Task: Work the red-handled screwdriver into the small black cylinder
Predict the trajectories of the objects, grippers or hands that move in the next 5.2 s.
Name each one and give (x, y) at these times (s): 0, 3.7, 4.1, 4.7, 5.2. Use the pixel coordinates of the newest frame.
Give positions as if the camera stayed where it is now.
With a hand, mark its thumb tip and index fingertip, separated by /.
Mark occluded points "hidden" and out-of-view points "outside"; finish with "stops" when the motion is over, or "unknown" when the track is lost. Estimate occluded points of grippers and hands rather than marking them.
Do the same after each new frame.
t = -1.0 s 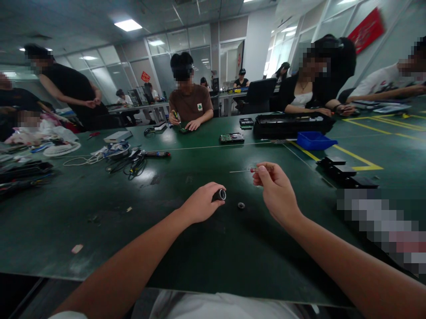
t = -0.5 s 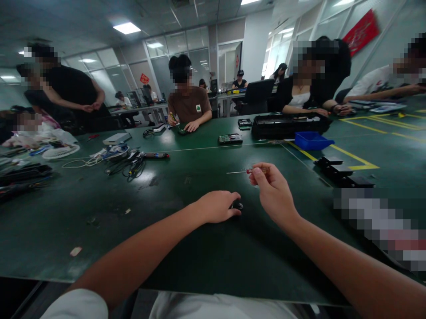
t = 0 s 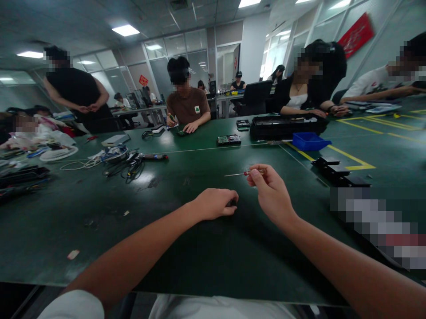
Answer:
red-handled screwdriver: (245, 174) (241, 179) (241, 178) (244, 173) (244, 183)
small black cylinder: hidden hidden (32, 216) (134, 169) (212, 191)
right hand: (252, 170)/(249, 170) (246, 171)/(243, 175) (247, 171)/(243, 176) (249, 171)/(246, 169) (247, 172)/(245, 179)

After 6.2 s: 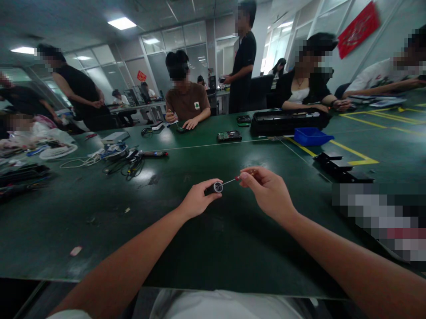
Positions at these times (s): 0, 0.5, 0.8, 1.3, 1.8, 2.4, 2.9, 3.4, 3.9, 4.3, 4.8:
right hand: (241, 173)/(239, 175) (244, 171)/(242, 174) (246, 170)/(245, 176) (246, 169)/(247, 177) (246, 169)/(247, 178) (246, 180)/(243, 179) (247, 175)/(240, 173) (242, 181)/(235, 174) (240, 182)/(234, 173) (239, 181)/(235, 170) (242, 178)/(236, 168)

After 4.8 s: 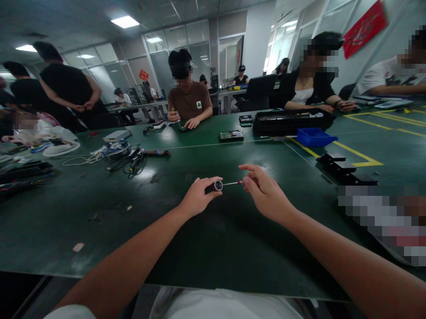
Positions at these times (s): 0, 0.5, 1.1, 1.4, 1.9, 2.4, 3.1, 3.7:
left hand: (221, 193)/(223, 180) (222, 192)/(223, 179) (221, 193)/(225, 180) (219, 193)/(222, 181) (222, 195)/(224, 181) (221, 196)/(224, 182) (219, 193)/(220, 183) (227, 197)/(225, 189)
right hand: (245, 177)/(238, 168) (245, 177)/(241, 171) (248, 167)/(244, 174) (249, 167)/(246, 174) (244, 175)/(240, 178) (244, 175)/(242, 178) (243, 176)/(241, 180) (247, 173)/(244, 176)

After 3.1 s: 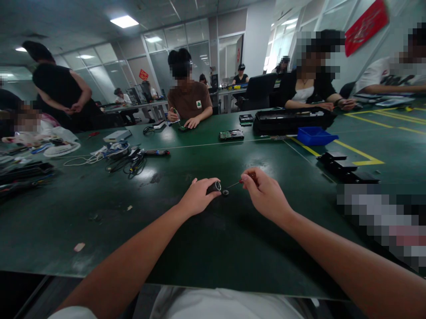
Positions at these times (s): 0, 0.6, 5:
small black cylinder: (214, 187) (219, 191) (70, 176)
left hand: (220, 192)/(221, 182) (228, 196)/(225, 189) (71, 172)/(69, 167)

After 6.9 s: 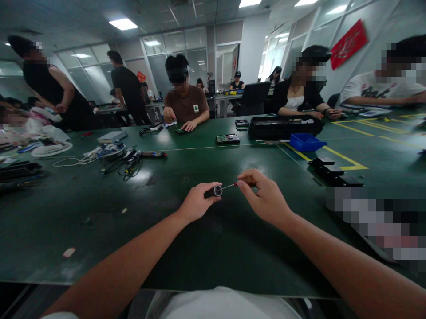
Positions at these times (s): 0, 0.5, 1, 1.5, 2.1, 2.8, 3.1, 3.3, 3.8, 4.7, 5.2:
red-handled screwdriver: (236, 184) (238, 185) (239, 186) (240, 185) (239, 184) (239, 186) (240, 180) (244, 178) (238, 181) (237, 187) (237, 187)
right hand: (239, 183)/(238, 181) (243, 182)/(237, 175) (244, 179)/(238, 177) (243, 177)/(239, 181) (245, 179)/(242, 174) (243, 180)/(239, 178) (246, 172)/(241, 176) (252, 168)/(248, 174) (243, 175)/(239, 176) (239, 179)/(236, 187) (239, 180)/(233, 182)

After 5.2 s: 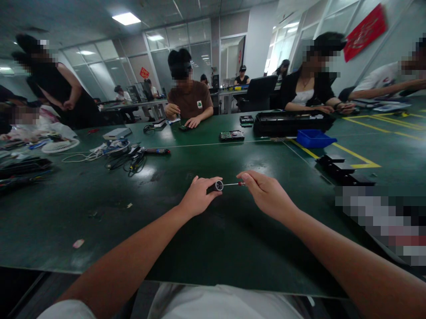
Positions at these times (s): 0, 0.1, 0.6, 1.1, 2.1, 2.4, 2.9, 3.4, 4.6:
red-handled screwdriver: (240, 183) (240, 184) (239, 184) (240, 183) (246, 176) (242, 178) (241, 180) stops
right hand: (243, 176)/(236, 179) (243, 177)/(236, 174) (241, 180)/(234, 172) (243, 179)/(237, 169) (251, 167)/(248, 172) (246, 170)/(244, 175) (241, 174)/(245, 181) (245, 175)/(239, 172) (244, 175)/(237, 175)

